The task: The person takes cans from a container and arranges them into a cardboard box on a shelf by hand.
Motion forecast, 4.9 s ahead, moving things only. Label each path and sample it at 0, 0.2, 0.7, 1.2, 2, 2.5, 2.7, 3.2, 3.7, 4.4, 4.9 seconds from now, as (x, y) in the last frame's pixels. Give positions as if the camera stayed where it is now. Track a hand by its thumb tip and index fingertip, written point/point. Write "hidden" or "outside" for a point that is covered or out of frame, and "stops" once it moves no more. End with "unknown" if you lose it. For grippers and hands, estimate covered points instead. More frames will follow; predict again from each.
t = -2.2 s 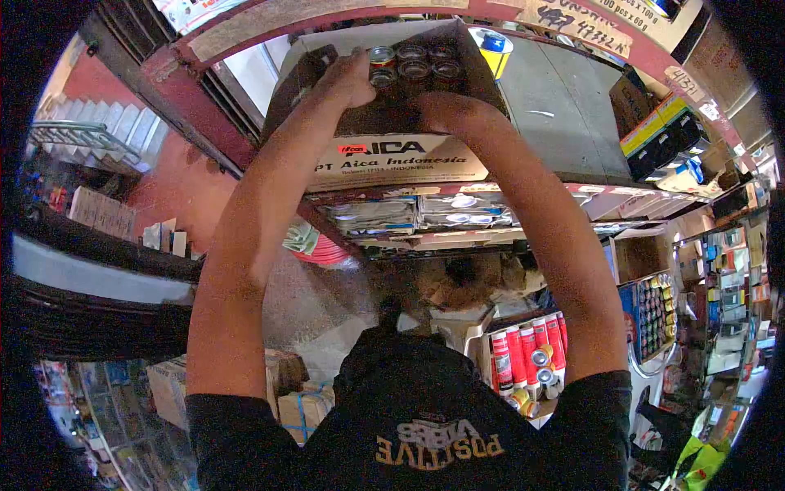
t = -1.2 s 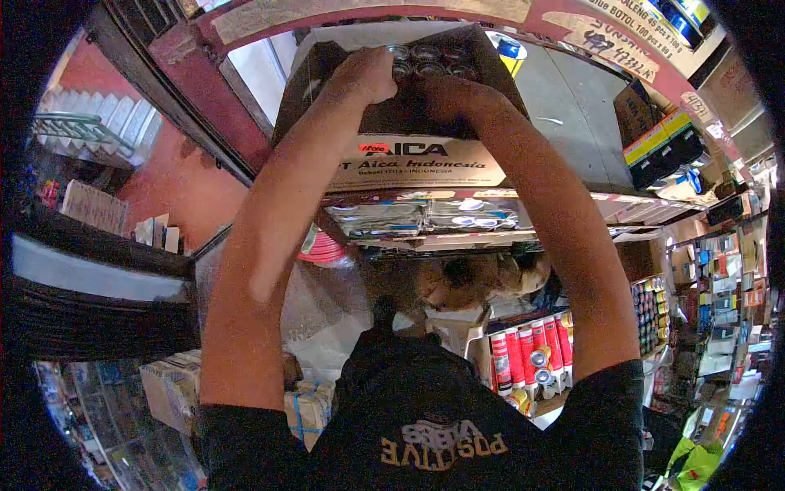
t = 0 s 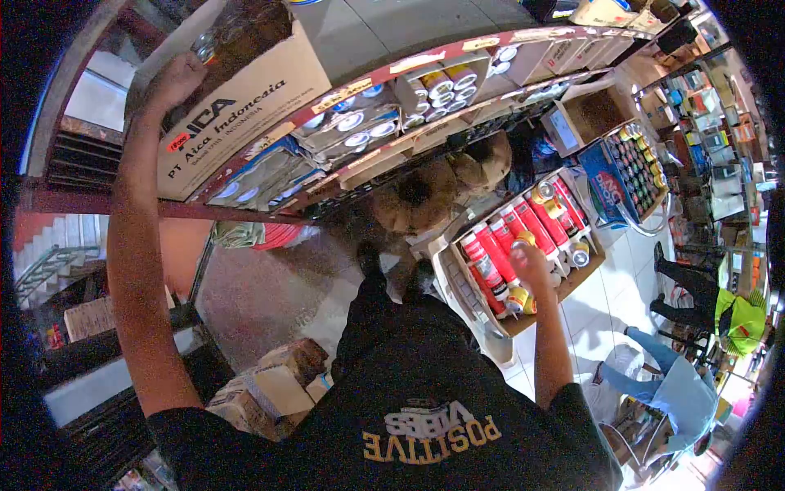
small yellow can with silver lid: (516, 298) (516, 291) (516, 291) (467, 213) (197, 23) (208, 33) (217, 48) (223, 56) hidden hidden hidden
left hand: (200, 65)/(194, 66) (200, 68)/(197, 67) (203, 73)/(198, 71) (204, 70)/(199, 68) (205, 57)/(201, 37) (210, 59)/(213, 26) (213, 75)/(218, 50) (208, 80)/(208, 66) (212, 86)/(219, 69) (203, 82)/(219, 60) (208, 64)/(208, 59)
right hand: (511, 254)/(514, 246) (509, 296)/(517, 280) (511, 296)/(521, 282) (481, 209)/(482, 200) (214, 0)/outside (212, 33)/(221, 24) (224, 49)/(230, 43) (235, 45)/(232, 38) (242, 36)/(245, 34) (243, 72)/(212, 65) (440, 258)/(431, 252)

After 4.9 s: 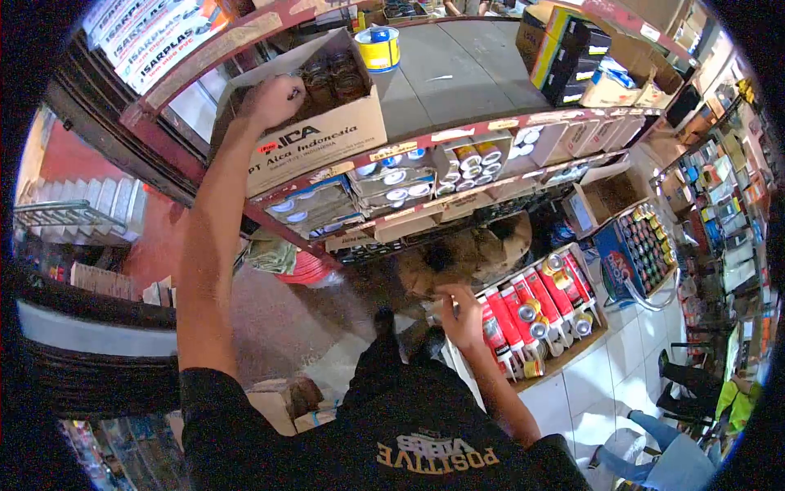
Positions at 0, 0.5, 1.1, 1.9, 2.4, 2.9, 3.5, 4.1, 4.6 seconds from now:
small yellow can with silver lid: (531, 367) (531, 367) (531, 367) (532, 367) (525, 365) (508, 366) (415, 378) (392, 354) (401, 319)
left hand: (297, 98)/(298, 94) (301, 152)/(296, 129) (301, 171)/(293, 116) (494, 349)/(500, 335) (531, 382)/(527, 363) (517, 380)/(512, 363) (421, 387)/(415, 370) (388, 373)/(378, 344) (399, 342)/(386, 313)
right hand: (450, 296)/(443, 290) (456, 348)/(453, 341) (457, 381)/(454, 376) (546, 372)/(550, 360) (533, 375)/(543, 357) (518, 385)/(532, 361) (416, 401)/(416, 370) (391, 378)/(386, 346) (400, 347)/(401, 313)

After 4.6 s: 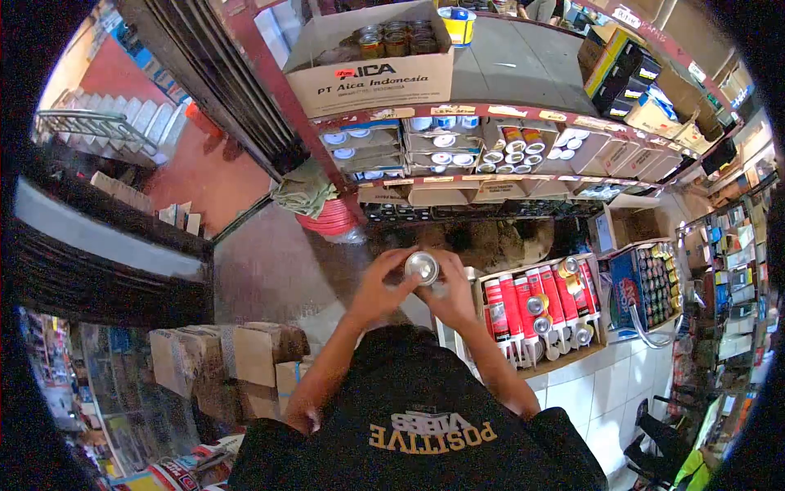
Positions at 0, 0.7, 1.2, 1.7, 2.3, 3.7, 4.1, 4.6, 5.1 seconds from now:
small yellow can with silver lid: (421, 268) (376, 12) (394, 36) (391, 41) (390, 42) hidden hidden hidden hidden
left hand: (418, 280)/(413, 250) (376, 15)/(381, 22) (386, 45)/(383, 36) (375, 54)/(376, 47) (372, 59)/(373, 56) (343, 317)/(347, 313) (397, 315)/(399, 311) (523, 345)/(523, 332) (539, 337)/(543, 323)
right hand: (418, 287)/(428, 252) (385, 34)/(401, 8) (402, 47)/(392, 25) (406, 40)/(404, 36) (403, 42)/(403, 40) (405, 336)/(405, 328) (470, 353)/(473, 344) (543, 338)/(559, 324) (535, 339)/(548, 326)

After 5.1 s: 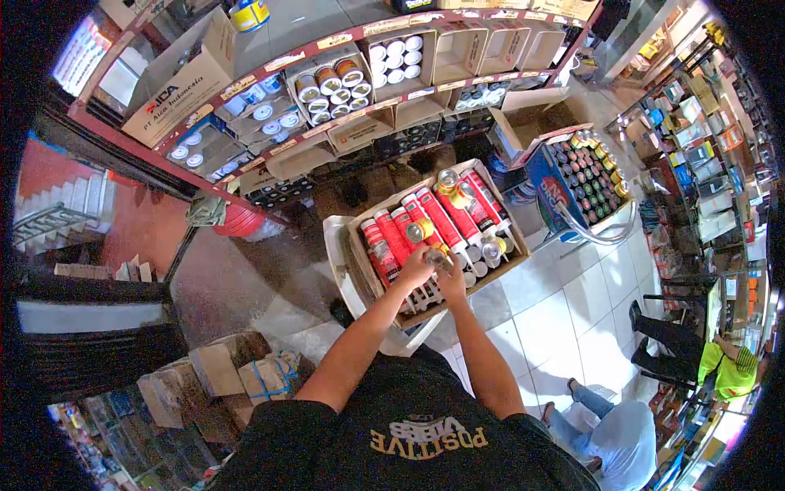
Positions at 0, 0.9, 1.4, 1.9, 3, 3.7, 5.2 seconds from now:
small yellow can with silver lid: (437, 259) (309, 294) (222, 278) (189, 232) (171, 65) (177, 74) (118, 109)
left hand: (432, 265)/(435, 249) (315, 311)/(302, 280) (226, 293)/(216, 269) (197, 248)/(184, 223) (173, 78)/(169, 71) (176, 84)/(175, 81) (122, 143)/(123, 132)
right hand: (436, 269)/(447, 251) (325, 286)/(327, 290) (239, 281)/(243, 270) (205, 235)/(206, 222) (174, 63)/(165, 59) (190, 64)/(180, 61) (159, 104)/(152, 100)

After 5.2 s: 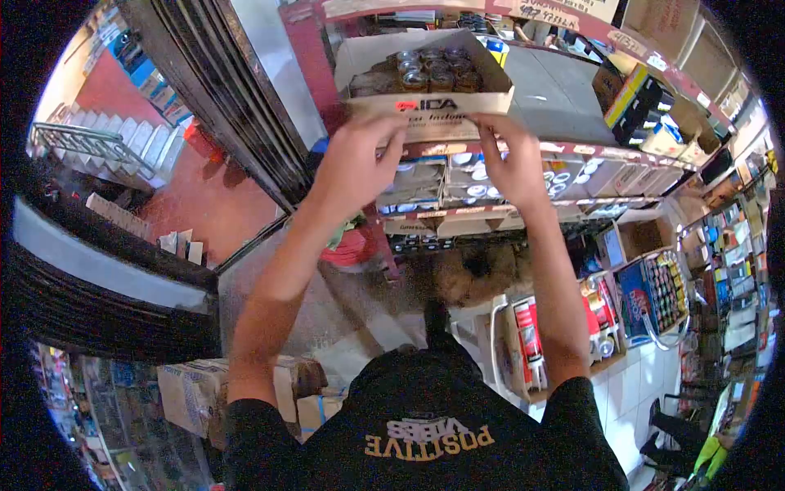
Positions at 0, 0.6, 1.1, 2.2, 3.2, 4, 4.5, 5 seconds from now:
small yellow can with silver lid: (564, 323) (564, 323) (564, 323) (567, 324) (560, 335) (535, 372) (464, 372) (402, 362)
left hand: (399, 137)/(404, 121) (387, 338)/(390, 335) (422, 357)/(422, 355) (568, 334)/(562, 314) (561, 347)/(570, 327) (546, 392)/(535, 375) (463, 384)/(453, 365) (397, 376)/(386, 356)
right hand: (486, 130)/(476, 117) (473, 340)/(472, 329) (514, 381)/(515, 371) (565, 350)/(581, 329) (562, 351)/(569, 334) (550, 381)/(548, 367) (481, 391)/(481, 369) (414, 377)/(414, 356)

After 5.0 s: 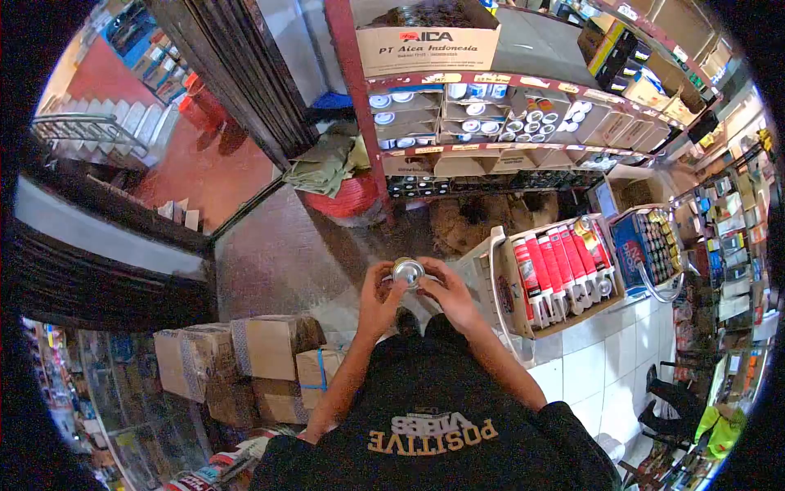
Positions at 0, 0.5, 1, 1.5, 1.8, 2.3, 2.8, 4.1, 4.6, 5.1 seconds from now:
small yellow can with silver lid: (407, 274) (422, 179) (434, 22) (448, 0) (450, 14) (448, 23) (450, 21) hidden hidden hidden
left hand: (404, 282)/(391, 264) (419, 210)/(402, 182) (433, 44)/(417, 15) (449, 11)/outside (435, 24)/(445, 14) (434, 33)/(435, 28) (435, 38)/(434, 38) (429, 38)/(434, 37) (439, 38)/(445, 33) (415, 44)/(419, 29)
right hand: (422, 280)/(420, 262) (439, 197)/(434, 187) (457, 49)/(449, 31) (469, 10)/outside (470, 25)/(461, 15) (472, 35)/(463, 32) (467, 27)/(464, 26) (465, 25)/(466, 28) (462, 27)/(464, 29) (470, 64)/(466, 38)

